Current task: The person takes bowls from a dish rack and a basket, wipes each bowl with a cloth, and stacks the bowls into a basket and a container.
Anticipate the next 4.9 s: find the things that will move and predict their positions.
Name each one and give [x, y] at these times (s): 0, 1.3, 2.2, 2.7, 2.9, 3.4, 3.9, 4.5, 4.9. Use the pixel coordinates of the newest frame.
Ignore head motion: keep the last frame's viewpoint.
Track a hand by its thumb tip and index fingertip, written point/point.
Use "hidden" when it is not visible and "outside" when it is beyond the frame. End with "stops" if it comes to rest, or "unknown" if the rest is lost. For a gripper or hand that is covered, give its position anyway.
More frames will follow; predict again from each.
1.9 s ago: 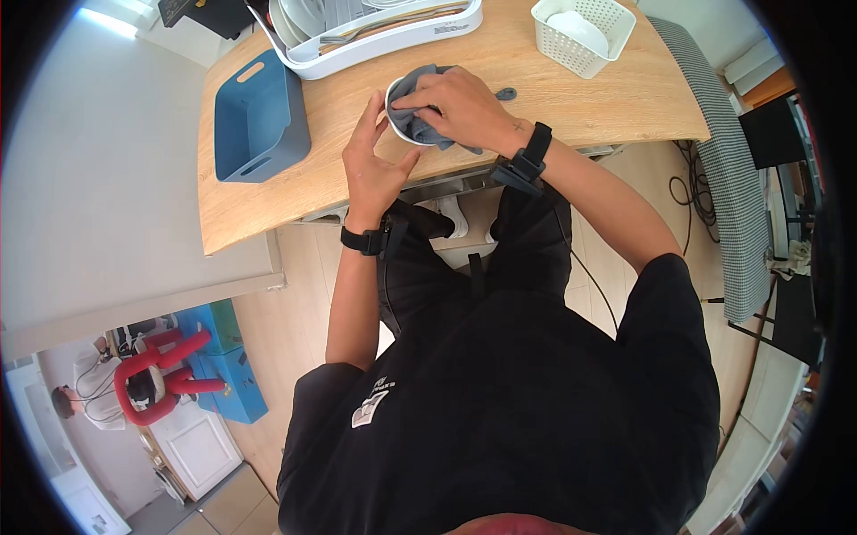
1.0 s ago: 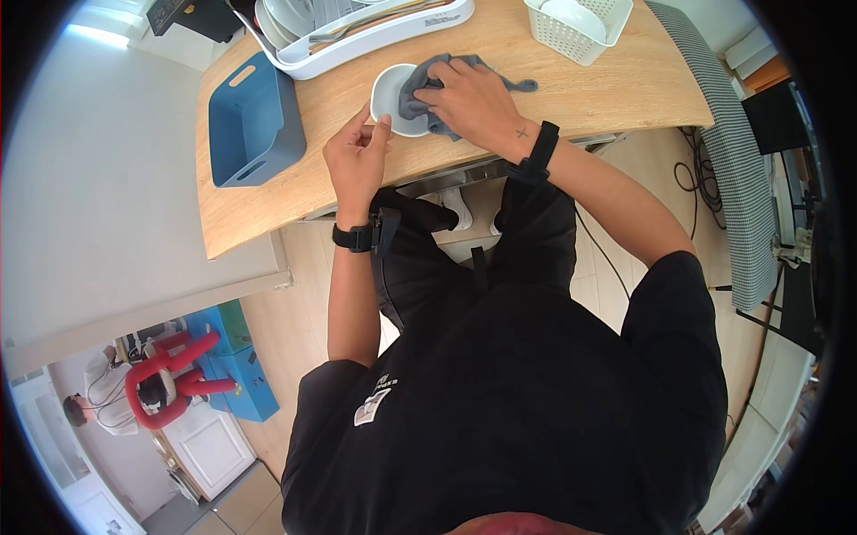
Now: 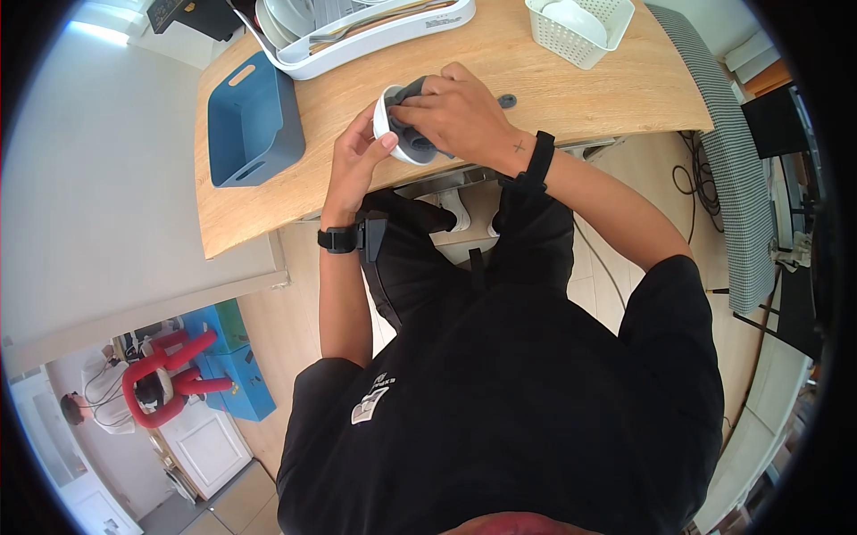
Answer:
gray cloth: [412, 114] [432, 162] [445, 127] [440, 129] [440, 135] [425, 160] [440, 124] [430, 151] [479, 59]
small white bowl: [399, 126] [380, 116] [382, 107] [388, 110] [389, 99] [373, 113] [388, 128] [365, 87] [375, 94]
left hand: [397, 134]/[389, 102] [396, 142]/[367, 88] [397, 149]/[335, 95] [377, 146]/[364, 125] [368, 140]/[387, 137] [374, 113]/[367, 139] [361, 119]/[376, 138] [361, 108]/[374, 104] [357, 129]/[365, 116]
right hand: [415, 122]/[397, 114] [402, 121]/[389, 115] [437, 84]/[424, 78] [437, 90]/[427, 82] [430, 96]/[421, 85] [408, 134]/[403, 122] [424, 99]/[418, 85] [411, 123]/[411, 115] [469, 33]/[466, 18]

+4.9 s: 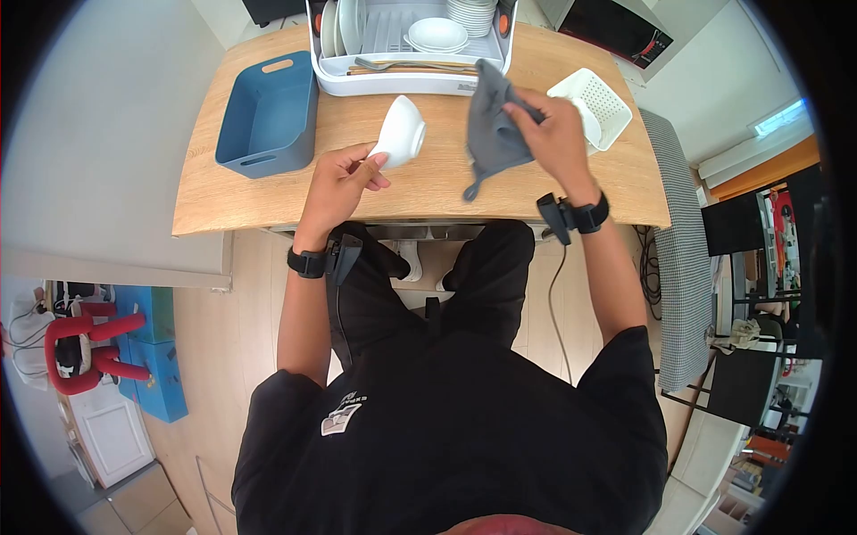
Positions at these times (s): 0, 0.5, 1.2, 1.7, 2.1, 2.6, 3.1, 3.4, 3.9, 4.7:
gray cloth: [495, 130] [493, 161] stops
small white bowl: [400, 131] [387, 88] [430, 29] stops
left hand: [385, 156]/[392, 148] [372, 113]/[372, 104] [418, 40]/[417, 33] [433, 43]/[436, 37] [442, 45]/[440, 28] [493, 337]/[506, 345] [487, 340]/[503, 350] [499, 364]/[503, 363] stops
right hand: [507, 109]/[507, 95] [499, 163]/[506, 152] [640, 194]/[644, 191] [635, 175]/[641, 170] [639, 178]/[644, 174] stops

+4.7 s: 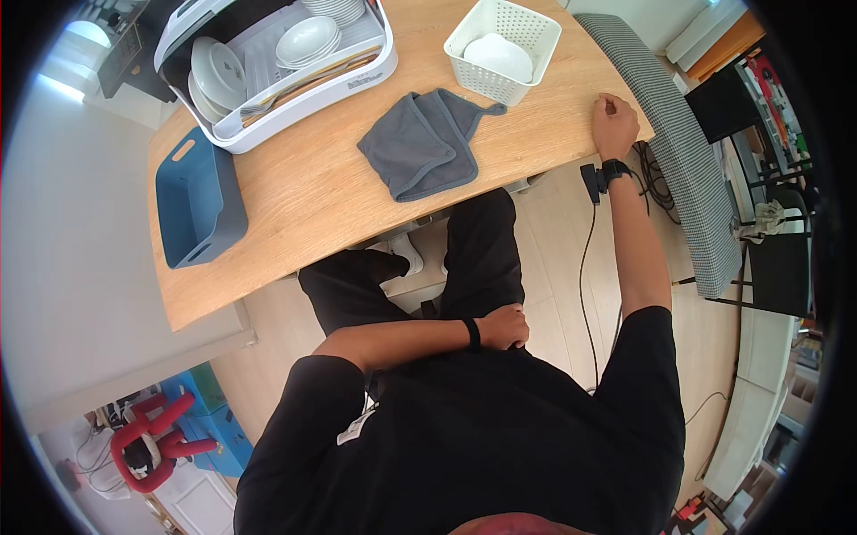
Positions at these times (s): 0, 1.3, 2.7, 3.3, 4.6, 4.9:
small white bowl: [498, 62] [498, 62] [488, 54] outside [335, 210] [342, 208]
left hand: [513, 344]/[513, 347] [493, 54]/[498, 49] [487, 24]/[487, 23] [375, 1]/outside [326, 265]/[291, 239] [309, 244]/[301, 211]
right hand: [601, 100]/[603, 95] [601, 102]/[601, 98] [602, 101]/[603, 98] [600, 100]/[601, 98] [398, 165]/[382, 144] [405, 153]/[390, 144]

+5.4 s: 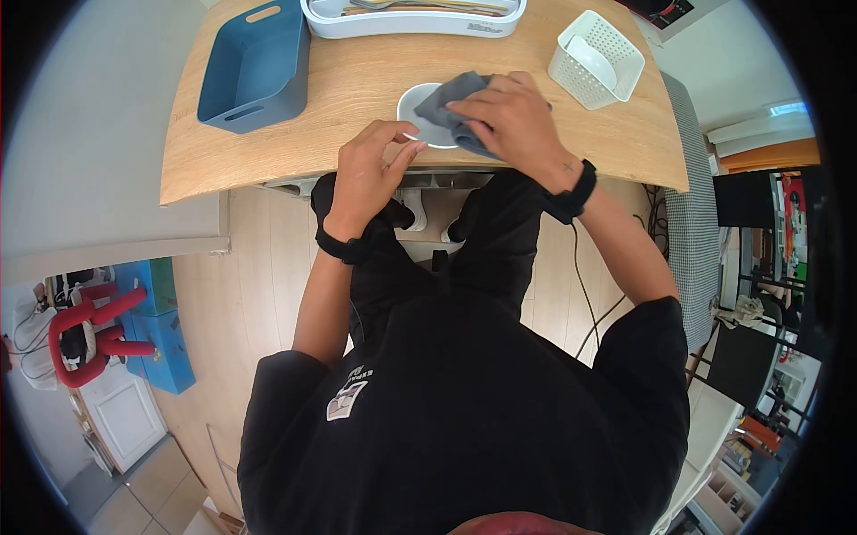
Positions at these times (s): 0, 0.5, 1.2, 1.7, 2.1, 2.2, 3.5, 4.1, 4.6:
gray cloth: [458, 107] [449, 110] [450, 109] [449, 111] [478, 111] [485, 109] [457, 131] [483, 100] [501, 112]
small white bowl: [428, 115] [448, 124] [439, 116] [442, 118] [399, 97] [396, 104] [412, 92] [448, 139] [449, 113]
left hand: [421, 141]/[413, 131] [438, 156]/[433, 138] [431, 153]/[429, 138] [432, 158]/[431, 143] [391, 128]/[377, 115] [381, 124]/[366, 118] [424, 118]/[424, 128] [402, 132]/[427, 138] [384, 118]/[413, 103]
right hand: [473, 119]/[456, 105] [462, 118]/[448, 111] [464, 119]/[449, 110] [461, 110]/[447, 102] [472, 96]/[466, 80] [484, 88]/[482, 69] [461, 127]/[452, 111] [497, 103]/[484, 76] [512, 103]/[505, 76]

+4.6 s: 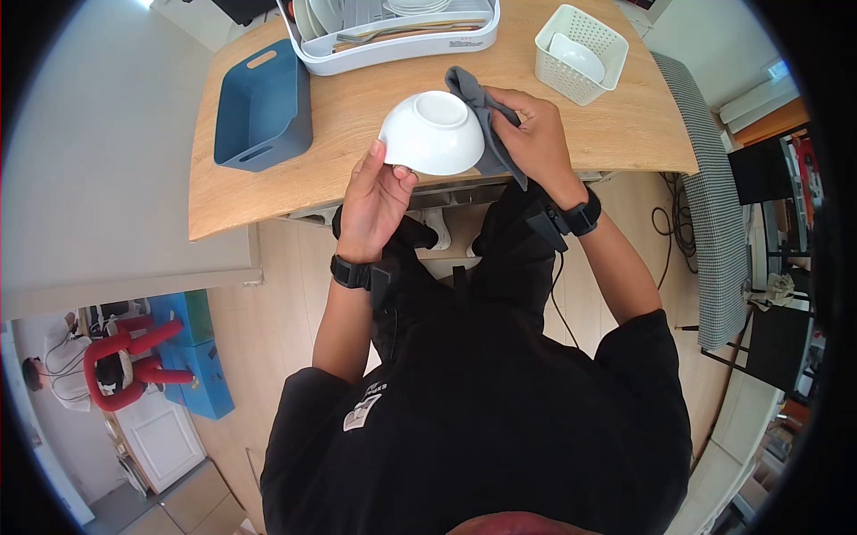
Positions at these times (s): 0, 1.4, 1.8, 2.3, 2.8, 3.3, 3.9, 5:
gray cloth: [487, 123] [472, 160] [474, 153] [475, 162] [451, 174] [465, 194] [461, 196] [442, 199]
small white bowl: [433, 132] [426, 155] [422, 129] [421, 159] [422, 171] [430, 162] [432, 170] [406, 164]
left hand: [372, 147]/[397, 129] [409, 158]/[425, 153] [404, 157]/[417, 156] [403, 158]/[382, 163] [420, 138]/[416, 124] [454, 159]/[442, 129] [422, 139]/[434, 129] [373, 136]/[395, 123]
right hand: [493, 113]/[483, 88] [473, 143]/[465, 124] [478, 137]/[472, 120] [471, 147]/[463, 131] [452, 189]/[434, 179] [456, 175]/[450, 166] [456, 161]/[444, 147] [442, 185]/[431, 170]

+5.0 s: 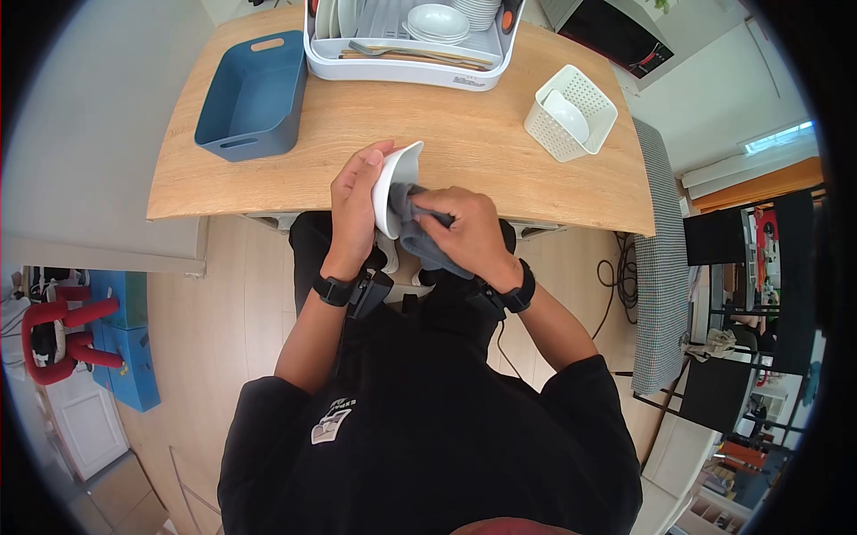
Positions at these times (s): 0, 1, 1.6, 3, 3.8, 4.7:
gray cloth: [422, 230] [439, 238] [446, 242] [543, 178] stops
small white bowl: [395, 189] [407, 206] [421, 213] [407, 80] [443, 13] [451, 16]
left hand: [371, 155]/[392, 145] [419, 190]/[416, 154] [443, 207]/[445, 172] [395, 107]/[389, 92] [427, 13]/[419, 3] [468, 43]/[447, 33]
right hand: [424, 216]/[417, 199] [438, 231]/[423, 220] [444, 220]/[435, 207] [532, 189]/[531, 175] [539, 184]/[540, 170] [538, 184]/[541, 171]

